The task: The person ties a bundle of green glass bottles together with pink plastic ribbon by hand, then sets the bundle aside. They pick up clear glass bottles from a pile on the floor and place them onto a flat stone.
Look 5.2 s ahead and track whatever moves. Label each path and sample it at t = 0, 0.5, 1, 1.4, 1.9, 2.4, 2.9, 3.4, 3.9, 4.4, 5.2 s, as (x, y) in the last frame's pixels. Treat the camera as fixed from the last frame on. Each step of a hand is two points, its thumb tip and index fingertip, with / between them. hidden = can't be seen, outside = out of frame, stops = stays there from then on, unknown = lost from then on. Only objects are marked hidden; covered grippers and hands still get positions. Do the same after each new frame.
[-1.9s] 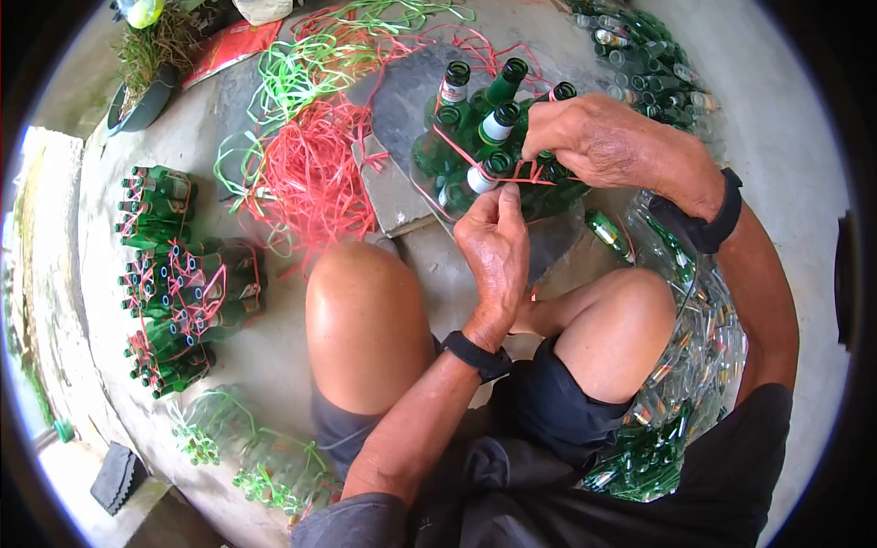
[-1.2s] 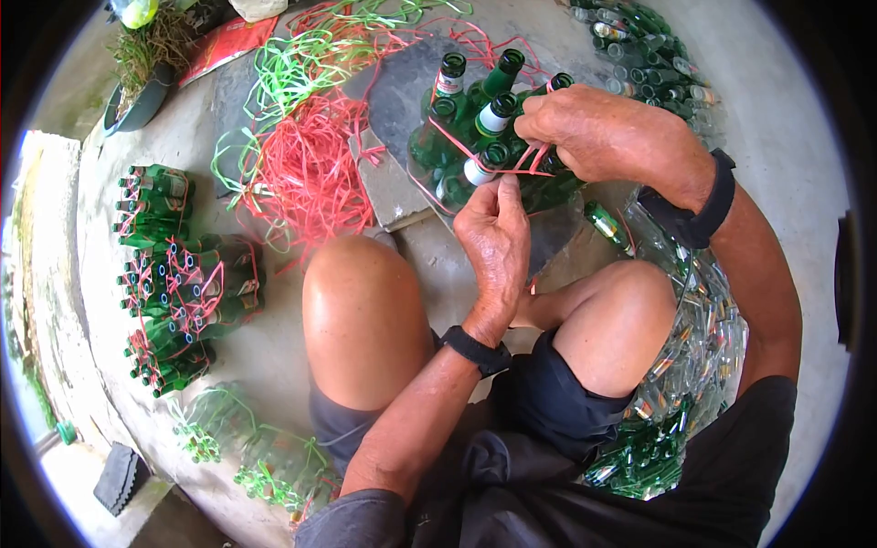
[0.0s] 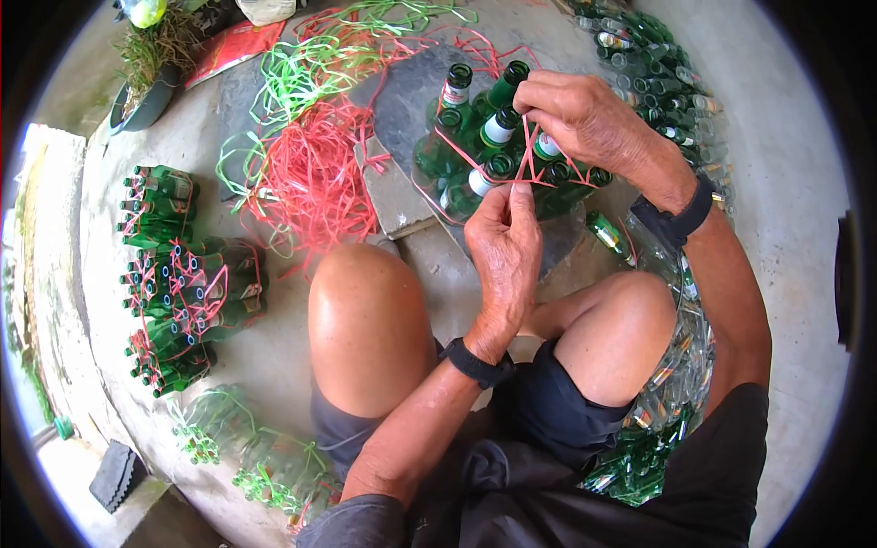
left hand: (521, 183)/(530, 193) (516, 180)/(531, 186) (516, 184)/(530, 194) (514, 185)/(530, 192) (515, 185)/(528, 192) (516, 181)/(531, 190) (520, 180)/(533, 184) (520, 181)/(534, 190) (515, 188)/(531, 192) (506, 187)/(523, 192) (502, 182)/(514, 199)
right hand: (532, 117)/(532, 105) (519, 99)/(510, 91) (519, 97)/(507, 90) (512, 97)/(506, 88) (512, 97)/(504, 88) (510, 98)/(499, 90) (507, 99)/(500, 88) (497, 97)/(489, 93) (503, 103)/(496, 107) (545, 92)/(536, 85) (579, 223)/(581, 193)

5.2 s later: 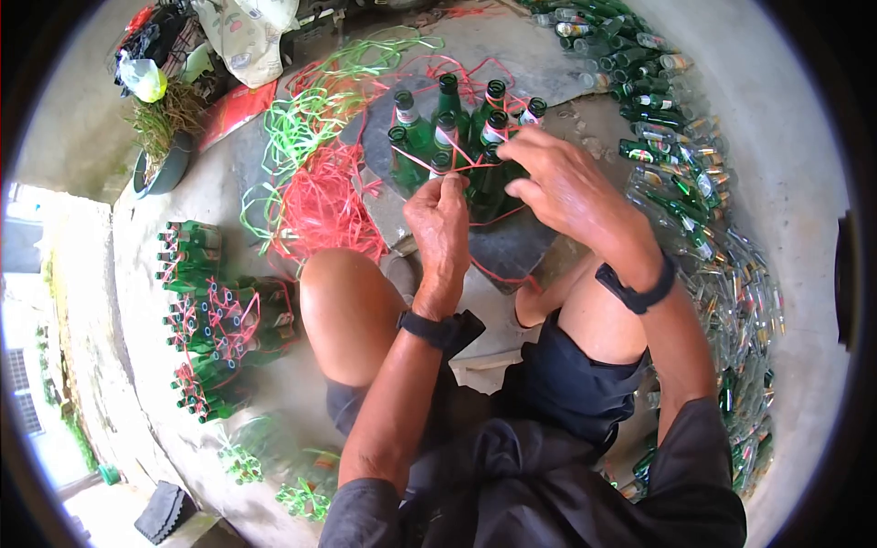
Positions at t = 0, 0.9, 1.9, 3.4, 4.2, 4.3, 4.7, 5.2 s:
left hand: (452, 173)/(468, 186) (445, 198)/(453, 208) (449, 145)/(442, 155) (418, 152)/(414, 158) (421, 156)/(421, 161) (421, 156)/(421, 161) (422, 160)/(421, 153) (420, 170)/(414, 168)
right hand: (518, 187)/(512, 162) (478, 162)/(483, 153) (479, 158)/(478, 158) (486, 162)/(481, 157) (490, 168)/(486, 138) stops

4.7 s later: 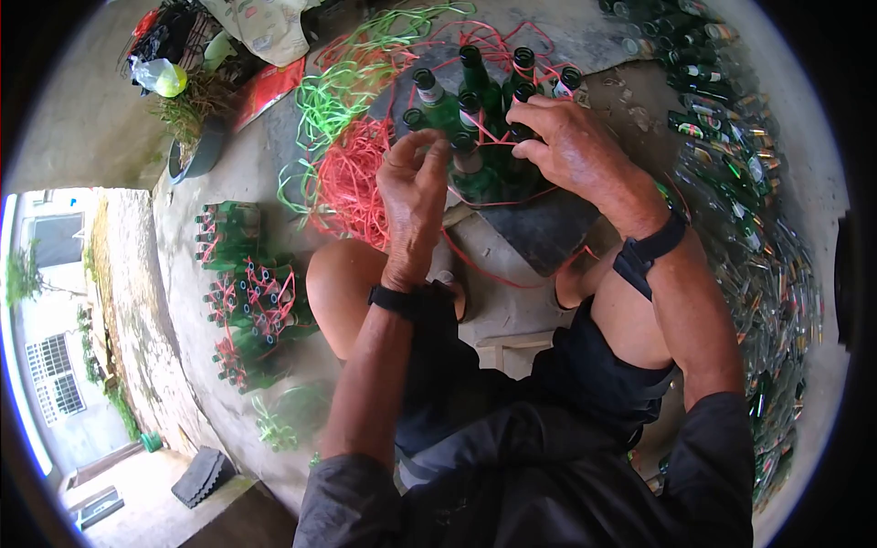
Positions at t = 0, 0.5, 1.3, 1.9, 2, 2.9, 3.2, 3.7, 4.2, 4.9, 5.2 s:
pink plastic ribbon: (473, 141) (468, 148) (473, 148) (453, 148) (455, 148) (454, 147) (455, 146) (461, 140) (463, 137) (465, 139) (458, 144)
left hand: (444, 142)/(444, 133) (442, 153)/(436, 150) (446, 156)/(453, 155) (450, 148)/(453, 154) (451, 147)/(453, 156) (449, 137)/(459, 161) (451, 134)/(463, 156) (448, 135)/(465, 154) (448, 135)/(467, 150) (449, 141)/(463, 148) (436, 152)/(446, 159)
right hand: (522, 148)/(515, 116) (518, 147)/(511, 117) (506, 84)/(490, 76) (488, 133)/(456, 147) (491, 133)/(455, 148) (462, 128)/(454, 118) (461, 128)/(465, 115) (478, 102)/(483, 91) (479, 84)/(476, 80) (486, 87)/(474, 90) (488, 91)/(475, 88)

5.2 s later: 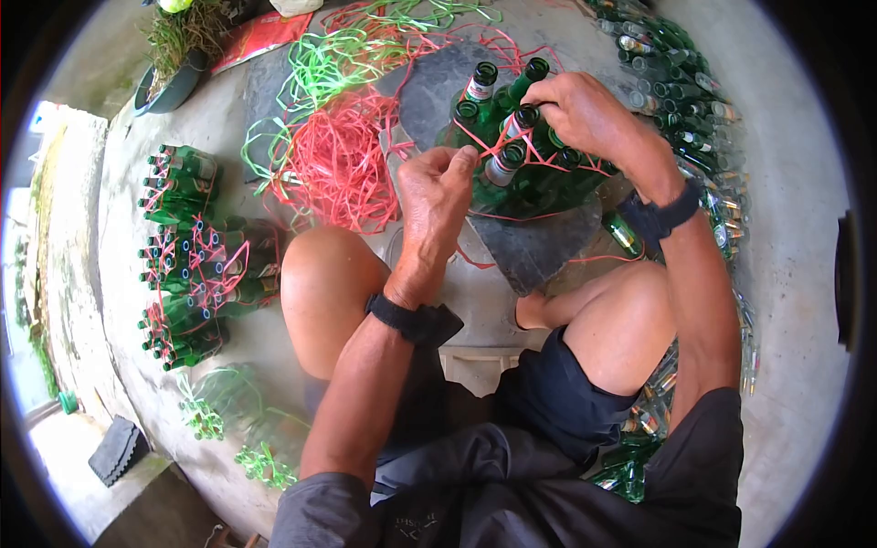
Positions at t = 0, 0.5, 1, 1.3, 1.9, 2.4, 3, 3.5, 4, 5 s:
bundle of green glass bottles: (529, 142) (529, 142) (529, 142) (529, 142) (535, 141) (537, 142) (548, 145) (559, 144) (559, 145) (574, 146)
pink plastic ribbon: (496, 148) (498, 147) (497, 142) (497, 138) (500, 140) (501, 142) (535, 162) (553, 171) (554, 172) (557, 164)
left hand: (475, 149)/(477, 159) (475, 147)/(467, 151) (461, 136)/(453, 137) (459, 129)/(447, 100) (462, 130)/(461, 97) (463, 129)/(461, 96) (507, 175)/(503, 144) (531, 197)/(519, 169) (530, 194)/(528, 166) (540, 153)/(529, 142)
right hand: (544, 108)/(530, 99) (563, 169)/(560, 149) (561, 169)/(563, 155) (562, 169)/(561, 151) (576, 167)/(587, 138) (604, 174)/(619, 150) (622, 142)/(621, 117) (626, 125)/(626, 105) (588, 177)/(591, 167) (581, 195)/(579, 176)

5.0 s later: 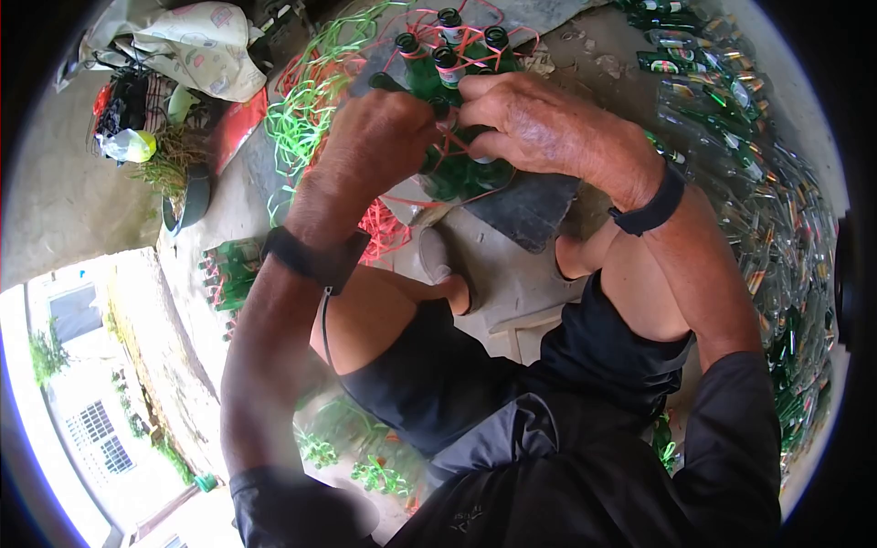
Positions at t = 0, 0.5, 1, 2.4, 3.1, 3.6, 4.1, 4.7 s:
bundle of green glass bottles: (449, 107) (446, 109) (445, 112) (443, 117) (436, 123) (441, 117) stops
pink plastic ribbon: (448, 132) (442, 140) (430, 143) (414, 164) (427, 155) (414, 155) stops
left hand: (431, 131)/(419, 127) (420, 141)/(414, 138) (399, 152)/(397, 149) (401, 173)/(409, 174) (407, 156)/(404, 158) (410, 151)/(411, 161) (413, 150)/(417, 165) (413, 141)/(425, 164)
right hand: (480, 149)/(473, 130) (480, 147)/(477, 124) (484, 149)/(482, 130) (482, 150)/(471, 123) (422, 128)/(412, 127) (432, 142)/(417, 157) (437, 141)/(428, 152) (427, 138)/(429, 128)

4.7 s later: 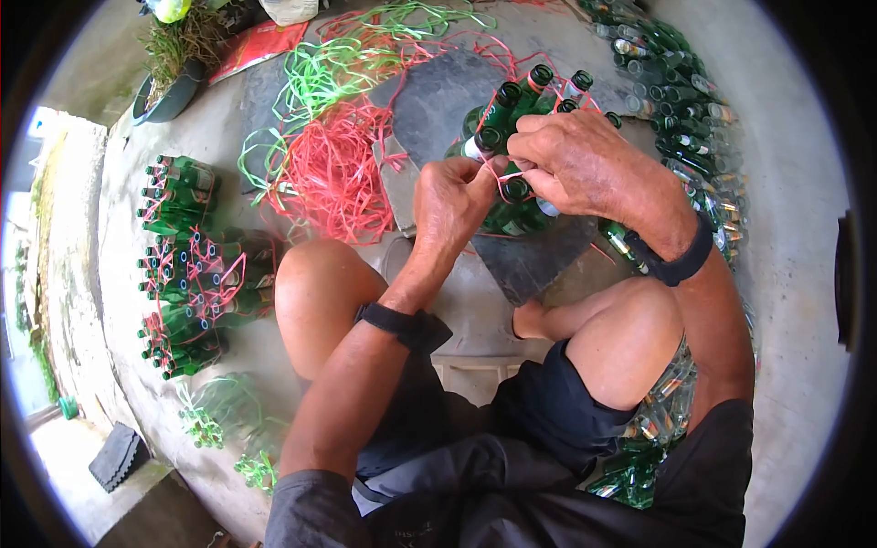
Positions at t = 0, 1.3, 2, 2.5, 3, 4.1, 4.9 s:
pink plastic ribbon: (499, 174) (513, 168) (500, 170) (491, 170) (453, 177) (487, 178) (499, 163)
left hand: (501, 161)/(487, 186) (494, 166)/(492, 190) (467, 171)/(462, 185) (455, 170)/(449, 186) (428, 166)/(431, 186) (480, 172)/(478, 184) (478, 161)/(474, 163)
right hand: (536, 171)/(539, 163) (562, 128)/(565, 124) (561, 133)/(550, 132) (540, 206)/(547, 197) (438, 187)/(423, 223) (441, 219)/(445, 248) (558, 201)/(558, 181)

